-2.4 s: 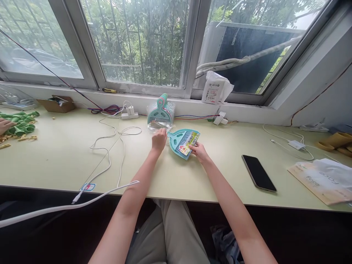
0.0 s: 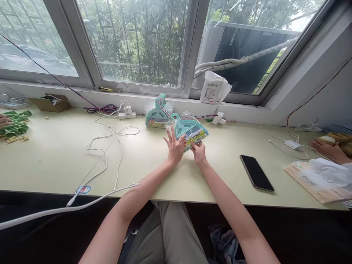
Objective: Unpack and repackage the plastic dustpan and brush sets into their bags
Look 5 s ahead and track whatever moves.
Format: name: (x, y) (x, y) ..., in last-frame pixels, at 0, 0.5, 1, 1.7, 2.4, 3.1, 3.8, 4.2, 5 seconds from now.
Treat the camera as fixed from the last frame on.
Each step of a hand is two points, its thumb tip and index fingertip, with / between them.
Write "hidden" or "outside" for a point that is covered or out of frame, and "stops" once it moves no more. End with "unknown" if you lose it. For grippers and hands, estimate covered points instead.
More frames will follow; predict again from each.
teal dustpan and brush set: (190, 131) (175, 139) (176, 139) (187, 130) (193, 130) (193, 129) (180, 130) (184, 136) (189, 137)
clear plastic bag: (184, 128) (169, 142) (170, 142) (182, 130) (190, 133) (192, 132) (180, 132) (183, 137) (189, 139)
left hand: (181, 144)/(185, 134) (185, 146)/(192, 135) (183, 143)/(189, 133) (188, 144)/(193, 134) (187, 139)/(185, 133) (189, 144)/(189, 139) (176, 140)/(177, 135) (177, 143)/(179, 140) (182, 139)/(185, 139)
right hand: (191, 141)/(193, 139) (182, 146)/(183, 142) (182, 147)/(183, 142) (190, 142)/(191, 138) (196, 140)/(197, 136) (195, 140)/(197, 136) (204, 142)/(202, 136) (200, 138)/(199, 140) (199, 142)/(201, 137)

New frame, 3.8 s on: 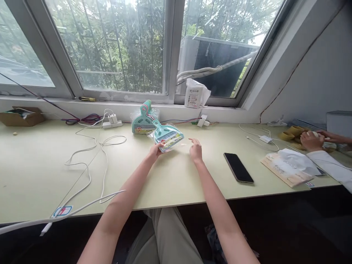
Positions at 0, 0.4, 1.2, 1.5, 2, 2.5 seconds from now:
teal dustpan and brush set: (167, 136) (171, 141) (176, 142) (176, 137) (185, 131) (180, 120)
clear plastic bag: (167, 138) (170, 142) (176, 143) (176, 138) (185, 133) (180, 121)
left hand: (164, 146)/(164, 141) (164, 148)/(167, 146) (169, 145)/(172, 144) (167, 143)/(165, 144) (158, 143)/(156, 136) (160, 143)/(159, 140)
right hand: (191, 145)/(188, 139) (186, 142)/(185, 143) (186, 145)/(187, 141) (186, 145)/(188, 141) (194, 139)/(196, 136) (187, 127)/(189, 124)

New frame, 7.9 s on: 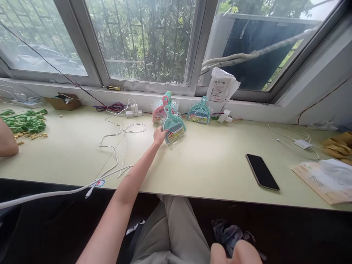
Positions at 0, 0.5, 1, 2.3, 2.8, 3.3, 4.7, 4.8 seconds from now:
teal dustpan: (174, 127) (180, 133) (188, 136) (183, 144) (190, 139) (187, 138) (190, 152) (189, 151)
teal hand brush with blue bristles: (174, 128) (180, 133) (188, 136) (183, 144) (190, 139) (187, 138) (189, 150) (188, 149)
colorful paper label strip: (176, 135) (184, 138) (191, 140) (188, 146) (194, 142) (192, 142) (235, 142) (235, 142)
clear plastic bag: (174, 131) (181, 137) (188, 139) (174, 139) (144, 136) (138, 134) stops
left hand: (169, 131)/(167, 130) (175, 136)/(175, 135) (181, 139)/(184, 138) (169, 131)/(166, 128) (141, 137)/(132, 133) (178, 135)/(178, 136) (184, 140)/(185, 146) (184, 140)/(185, 146)

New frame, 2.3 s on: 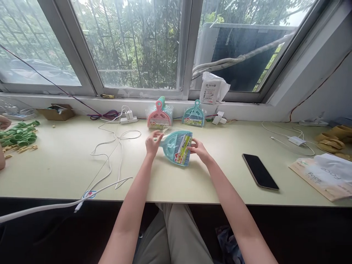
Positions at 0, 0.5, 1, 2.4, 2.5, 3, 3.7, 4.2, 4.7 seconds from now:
teal dustpan: (178, 147) (185, 142) (182, 141) (185, 155) (184, 154) (177, 149) stops
teal hand brush with blue bristles: (178, 147) (185, 142) (182, 141) (184, 153) (183, 152) (211, 146) (209, 153) stops
colorful paper label strip: (183, 149) (190, 144) (187, 144) (230, 142) stops
clear plastic bag: (169, 143) (139, 141) (133, 140) stops
left hand: (163, 134)/(160, 132) (136, 143)/(126, 139) (173, 139)/(173, 140) (179, 143)/(180, 149) (179, 143)/(181, 149) (167, 141)/(166, 147) (164, 141)/(166, 142) (164, 141)/(166, 142) (164, 143)/(164, 146)
right hand: (186, 147)/(187, 140) (193, 142)/(197, 138) (190, 144)/(192, 140) (189, 143)/(188, 147) (188, 143)/(187, 147) (217, 138)/(213, 141) (211, 140)/(211, 143) (208, 144)/(208, 146) (205, 147)/(207, 146)

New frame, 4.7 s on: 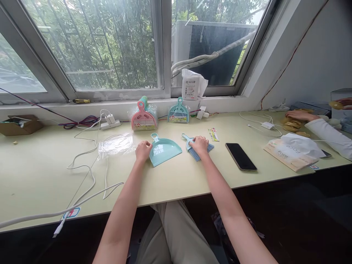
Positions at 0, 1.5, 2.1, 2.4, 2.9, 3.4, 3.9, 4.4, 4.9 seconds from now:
teal dustpan: (164, 150) (184, 150) (182, 149) (182, 149) (183, 150) (182, 148) (182, 149) (181, 150) (178, 150)
teal hand brush with blue bristles: (194, 147) (182, 150) (182, 149) (182, 149) (181, 150) (181, 149) (180, 149) (179, 150) (177, 150)
left hand: (151, 144)/(151, 147) (168, 153)/(170, 148) (166, 152)/(169, 148) (166, 152)/(169, 146) (166, 151)/(171, 149) (165, 153)/(171, 151) (164, 152)/(170, 150) (163, 146)/(166, 144) (175, 147)/(173, 140)
right hand: (191, 142)/(193, 142) (177, 151)/(175, 148) (185, 156)/(178, 142) (181, 149)/(178, 142) (176, 150)/(174, 147) (176, 150)/(175, 149) (176, 149)/(175, 148) (175, 148)/(176, 146) (175, 143)/(177, 143)

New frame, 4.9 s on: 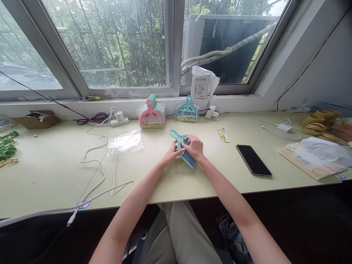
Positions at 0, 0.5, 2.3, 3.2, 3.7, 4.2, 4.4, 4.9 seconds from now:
teal dustpan: (186, 150) (183, 149) (165, 138) (169, 139) (173, 141) (173, 141) (173, 141) (172, 137)
teal hand brush with blue bristles: (185, 150) (182, 149) (165, 140) (168, 141) (172, 141) (172, 141) (173, 140) (172, 136)
colorful paper label strip: (223, 135) (223, 135) (195, 139) (179, 147) (175, 148) (175, 148) (176, 148) (176, 142)
left hand: (183, 147)/(181, 139) (179, 146)/(176, 138) (159, 139)/(159, 135) (165, 140)/(164, 136) (170, 145)/(167, 136) (171, 146)/(166, 136) (172, 145)/(166, 137) (170, 141)/(168, 132)
right hand: (183, 142)/(185, 142) (183, 141)/(184, 142) (204, 140)/(205, 139) (185, 142)/(186, 142) (186, 143)/(186, 142) (187, 143)/(186, 142) (186, 141)/(187, 140) (177, 142)/(178, 140)

